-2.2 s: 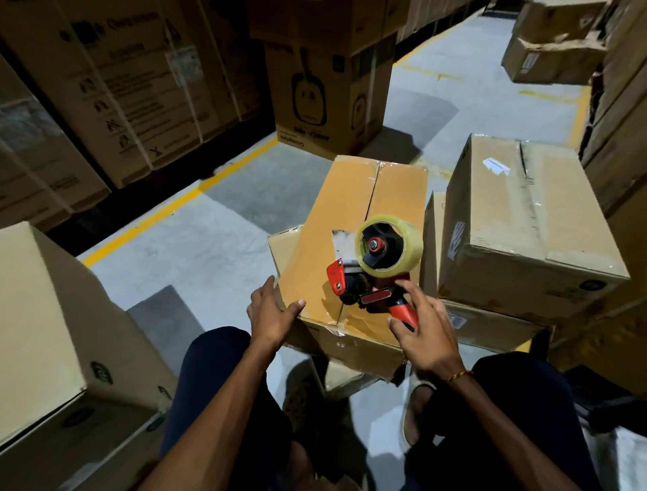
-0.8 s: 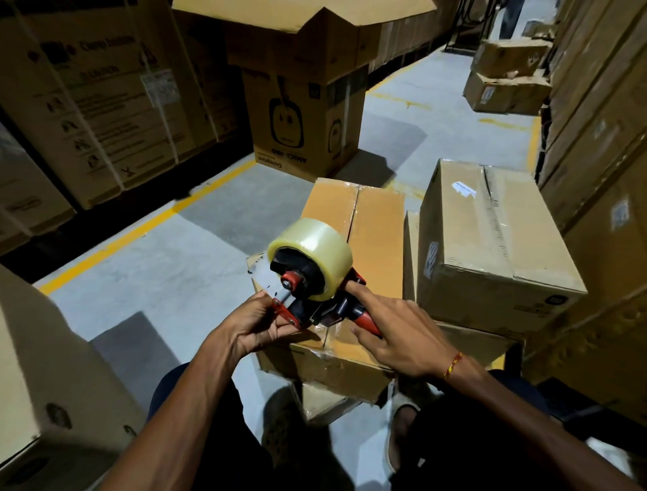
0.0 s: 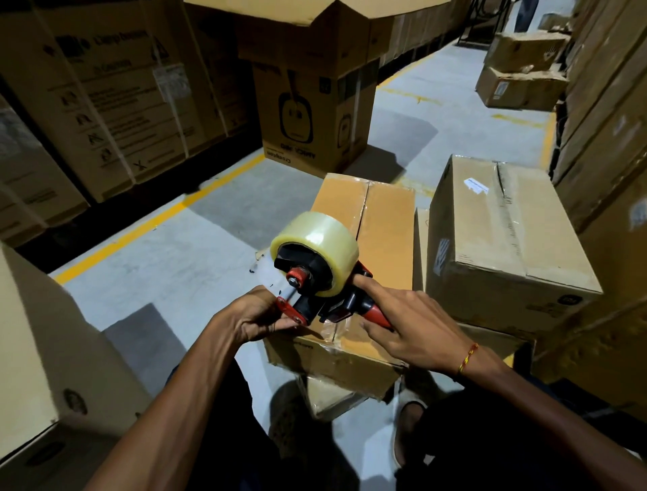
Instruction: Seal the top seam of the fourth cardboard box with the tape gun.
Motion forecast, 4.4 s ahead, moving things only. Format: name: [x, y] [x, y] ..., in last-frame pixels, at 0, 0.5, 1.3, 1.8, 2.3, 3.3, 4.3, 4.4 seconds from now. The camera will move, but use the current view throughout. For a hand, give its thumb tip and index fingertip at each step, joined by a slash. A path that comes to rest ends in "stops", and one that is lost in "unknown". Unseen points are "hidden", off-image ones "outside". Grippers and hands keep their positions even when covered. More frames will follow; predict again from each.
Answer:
red and black tape gun: [315, 277] [307, 278] [322, 303] [318, 345] [324, 332] [316, 313] [294, 282] [308, 287]
orange-brown cardboard box: [350, 269] [350, 269] [350, 269] [350, 269] [350, 269] [346, 264] [342, 251] [341, 251]
left hand: [286, 298]/[298, 290] [276, 307]/[280, 298] [255, 320]/[254, 327] [252, 325]/[256, 333] [254, 325]/[255, 336] [281, 322]/[269, 313] [246, 281]/[236, 282] [257, 277]/[235, 281]
right hand: [358, 320]/[350, 268] [353, 317]/[341, 267] [365, 339]/[353, 291] [361, 368]/[346, 333] [370, 363]/[353, 326] [353, 346]/[338, 310] [343, 308]/[318, 274] [353, 314]/[328, 280]

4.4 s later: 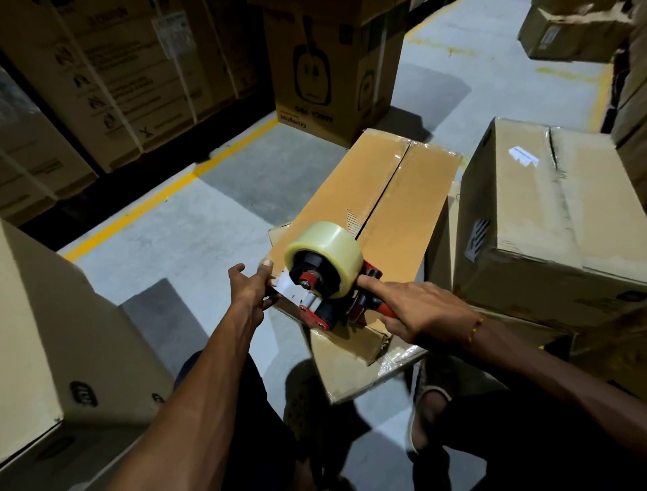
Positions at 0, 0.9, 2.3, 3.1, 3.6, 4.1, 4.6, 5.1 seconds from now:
red and black tape gun: [328, 279] [327, 285] [353, 294] [341, 278] [343, 280] [342, 278] [345, 280] [352, 288]
orange-brown cardboard box: [364, 233] [365, 234] [364, 231] [354, 215] stops
left hand: [270, 263]/[247, 266] [289, 315]/[298, 303] [310, 292]/[314, 295] [299, 254]/[292, 268] [305, 268]/[300, 274] [305, 270]/[302, 275] [307, 261]/[300, 275] [311, 262]/[301, 278]
right hand: [379, 312]/[351, 272] [380, 317]/[355, 275] [410, 326]/[383, 280] [393, 301]/[366, 262] [396, 306]/[370, 266] [393, 305]/[371, 261] [400, 306]/[375, 265] [405, 326]/[382, 282]

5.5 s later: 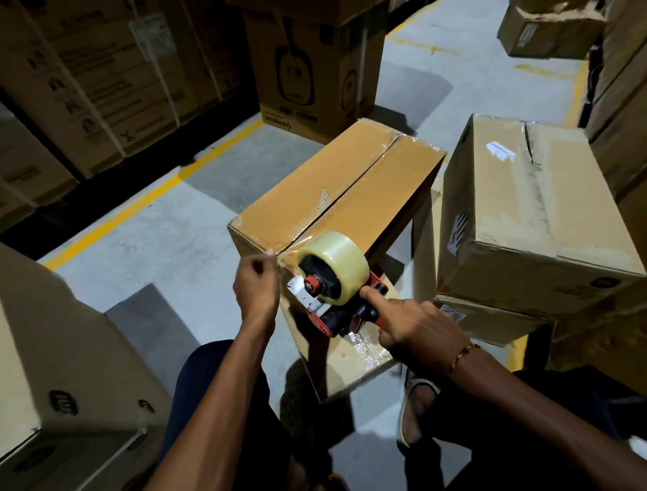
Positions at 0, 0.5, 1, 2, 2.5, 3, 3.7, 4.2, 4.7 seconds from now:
red and black tape gun: [335, 286] [336, 284] [367, 289] [338, 228] [320, 218] [321, 223] stops
orange-brown cardboard box: [335, 213] [335, 213] [337, 215] [337, 227] stops
left hand: [269, 247]/[268, 259] [340, 228]/[328, 245] [290, 279]/[305, 268] [306, 321]/[302, 301] [244, 269]/[261, 283] [271, 290]/[269, 286] [274, 292]/[270, 287] [278, 298]/[266, 286] [276, 299]/[264, 286]
right hand: [383, 319]/[358, 285] [380, 324]/[357, 291] [415, 322]/[391, 284] [359, 268]/[351, 237] [316, 245]/[318, 230] [334, 241]/[343, 229] [304, 314]/[296, 302] [272, 287]/[280, 269] [266, 287]/[271, 267]

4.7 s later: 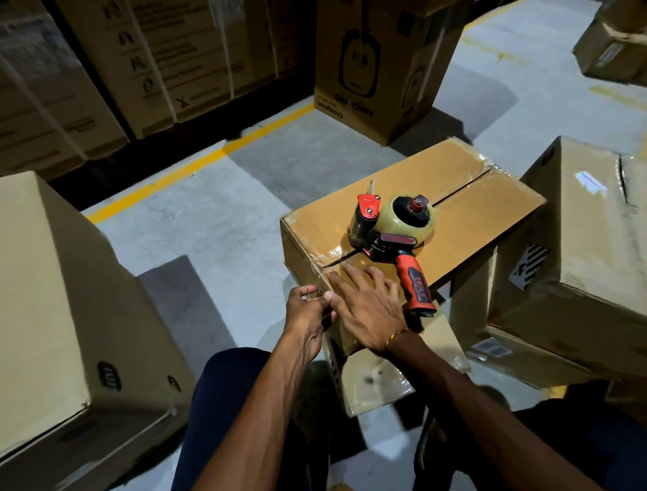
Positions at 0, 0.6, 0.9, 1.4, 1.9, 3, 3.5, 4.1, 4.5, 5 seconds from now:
red and black tape gun: [392, 237] [392, 237] [392, 237] [392, 237] [392, 237] [392, 237] [396, 231] [444, 260] [457, 268] [512, 275]
orange-brown cardboard box: [403, 239] [403, 239] [403, 239] [403, 239] [403, 239] [403, 239] [404, 237] [412, 258] stops
left hand: [330, 304]/[318, 287] [333, 307]/[322, 291] [337, 310]/[322, 292] [346, 288]/[329, 266] [336, 254]/[298, 233] [327, 256]/[292, 239] [329, 256]/[317, 239] [362, 312]/[350, 292] [343, 294]/[323, 262] [402, 332]/[393, 294]
right hand: [330, 293]/[330, 270] [352, 325]/[371, 325] [350, 321]/[362, 315] [360, 313]/[357, 301] [346, 319]/[353, 303] [378, 276]/[389, 278] [389, 270]/[406, 273] [430, 311]/[447, 313] [442, 327]/[456, 330] [485, 323]/[491, 322]

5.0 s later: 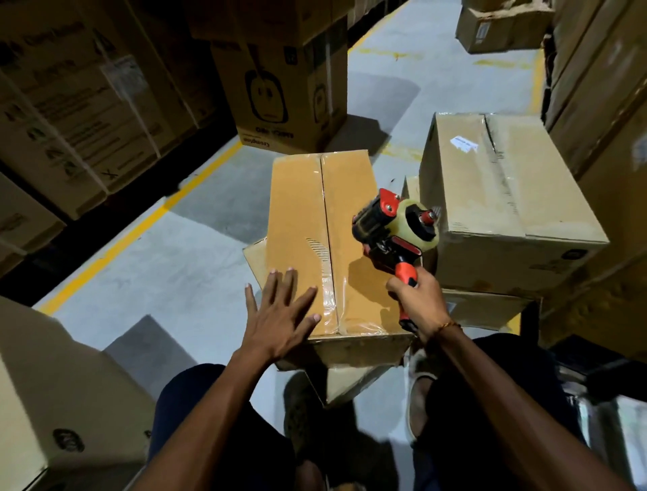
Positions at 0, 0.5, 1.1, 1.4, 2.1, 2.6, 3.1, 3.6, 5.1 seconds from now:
red and black tape gun: [395, 237] [376, 232] [395, 233] [393, 222] [372, 183] [369, 188] [376, 233] [377, 264] outside
orange-brown cardboard box: [330, 253] [329, 253] [329, 253] [329, 253] [329, 253] [329, 253] [329, 253] [329, 252] outside
left hand: [320, 313]/[315, 284] [336, 326]/[339, 299] [353, 344]/[353, 331] [337, 290]/[335, 291] [332, 222]/[332, 216] [339, 233]/[328, 212] [298, 277]/[280, 256] [290, 305]/[281, 313] [419, 49]/[397, 70]
right hand: [388, 283]/[395, 281] [384, 277]/[402, 271] [394, 278]/[415, 276] [390, 264]/[408, 265] [372, 223]/[386, 222] [368, 226]/[384, 221] [383, 281]/[394, 274] [382, 316]/[393, 309] outside

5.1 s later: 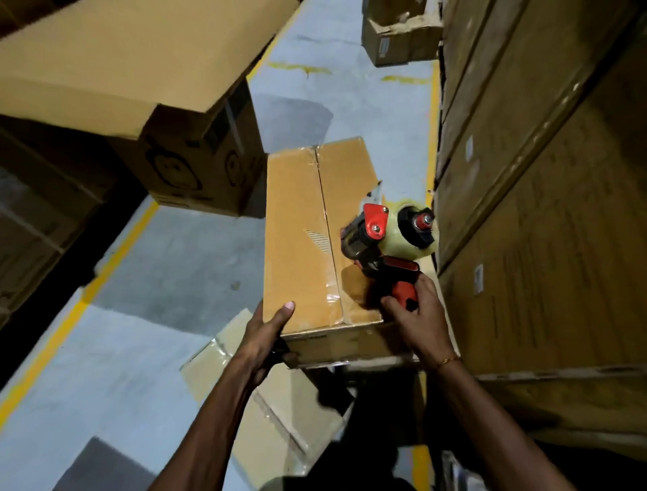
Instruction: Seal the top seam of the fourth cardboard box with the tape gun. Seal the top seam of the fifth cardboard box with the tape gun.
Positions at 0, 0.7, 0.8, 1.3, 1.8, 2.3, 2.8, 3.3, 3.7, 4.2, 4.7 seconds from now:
red and black tape gun: [390, 245] [444, 275] [440, 275] [296, 292] outside outside outside outside outside [76, 470] [217, 379]
orange-brown cardboard box: [332, 248] [386, 250] [387, 250] [391, 239] stops
beige cardboard box with white and orange sticker: outside outside outside outside outside outside outside outside outside outside [197, 447]
left hand: [292, 302]/[281, 294] [371, 299]/[350, 288] [367, 300]/[333, 283] [252, 279]/[244, 279] outside outside outside outside outside outside [144, 475]/outside
right hand: [384, 296]/[394, 280] [443, 320]/[455, 311] [440, 323]/[452, 314] [325, 358]/[327, 339] [67, 482]/[47, 411] outside outside outside outside outside/[99, 477] [242, 404]/[237, 389]

